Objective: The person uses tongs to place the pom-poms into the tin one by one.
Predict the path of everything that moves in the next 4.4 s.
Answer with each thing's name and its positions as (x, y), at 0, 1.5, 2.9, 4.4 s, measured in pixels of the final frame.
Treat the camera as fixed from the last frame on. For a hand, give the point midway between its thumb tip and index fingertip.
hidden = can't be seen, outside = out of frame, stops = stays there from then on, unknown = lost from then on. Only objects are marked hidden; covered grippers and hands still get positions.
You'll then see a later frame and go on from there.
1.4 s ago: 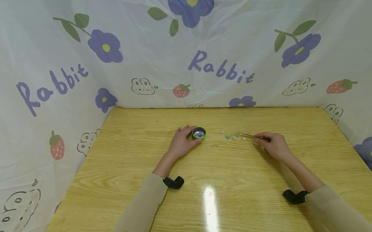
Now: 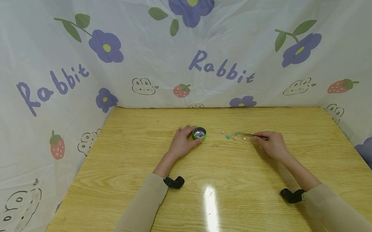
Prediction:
metal tweezers: (252, 135) (225, 130) (223, 133) (245, 136)
small teal pom-pom: (237, 133) (210, 127) hidden hidden
right hand: (247, 136) (220, 131) (218, 134) (239, 137)

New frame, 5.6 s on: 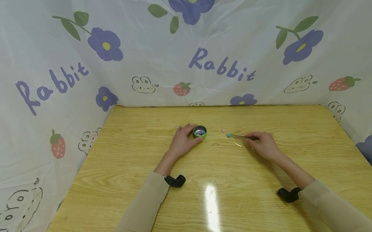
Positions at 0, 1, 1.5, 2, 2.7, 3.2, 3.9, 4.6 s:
metal tweezers: (244, 137) (239, 132) (231, 129) (220, 130) (217, 132) (218, 132) (231, 130) (243, 132)
bright blue pom-pom: (228, 135) (223, 130) (216, 127) (205, 128) (202, 130) hidden hidden hidden
right hand: (239, 138) (234, 134) (226, 131) (215, 132) (212, 133) (213, 134) (226, 132) (238, 134)

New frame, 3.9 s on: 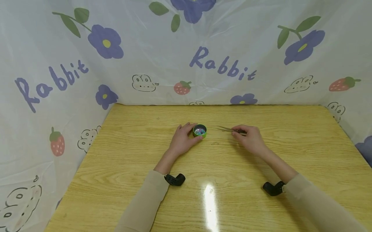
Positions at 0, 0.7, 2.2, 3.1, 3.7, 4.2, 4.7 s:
metal tweezers: (231, 130) (243, 132) (260, 139) (254, 134) (236, 128) (222, 128) (217, 131)
cream white pom-pom: hidden hidden (246, 136) (239, 131) (223, 124) (209, 125) (203, 128)
right hand: (226, 132) (238, 133) (254, 140) (248, 136) (231, 130) (217, 130) (212, 133)

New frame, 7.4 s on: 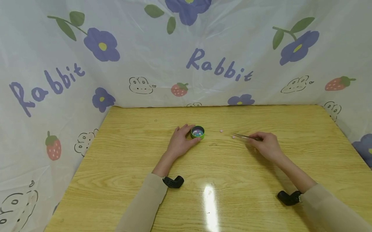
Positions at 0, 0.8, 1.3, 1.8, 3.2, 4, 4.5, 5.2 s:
metal tweezers: (248, 137) (248, 139) (247, 138) (244, 135) (217, 130) (215, 131) (226, 130) (234, 131)
pale pink pom-pom: (234, 137) (233, 137) (233, 136) (229, 133) (203, 127) (202, 130) hidden hidden
right hand: (242, 138) (243, 140) (242, 140) (239, 137) (212, 132) (210, 133) (220, 131) (229, 132)

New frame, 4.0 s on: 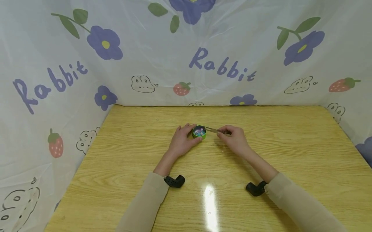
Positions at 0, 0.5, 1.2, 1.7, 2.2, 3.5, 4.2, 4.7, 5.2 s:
metal tweezers: (217, 131) (228, 130) (237, 131) (237, 132) (237, 133) (239, 124) (227, 124) (220, 126) (214, 129)
lilac pink pom-pom: (223, 131) (223, 131) (223, 131) (223, 131) (223, 131) (225, 120) (213, 120) (206, 123) (200, 126)
right hand: (212, 133) (222, 131) (231, 132) (232, 134) (232, 134) (233, 126) (222, 126) (215, 128) (209, 131)

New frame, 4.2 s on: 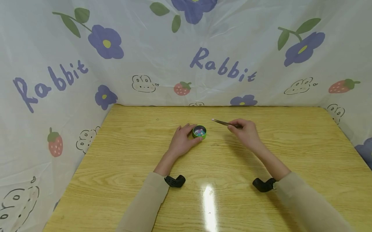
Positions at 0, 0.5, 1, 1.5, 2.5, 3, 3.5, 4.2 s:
metal tweezers: (227, 124) (220, 126) (215, 130) (214, 130) (228, 131) (240, 133) (246, 134) (250, 137)
lilac pink pom-pom: (213, 120) (206, 123) (200, 126) (199, 128) hidden hidden hidden hidden
right hand: (222, 126) (215, 128) (210, 131) (209, 132) (223, 133) (235, 134) (241, 135) (245, 140)

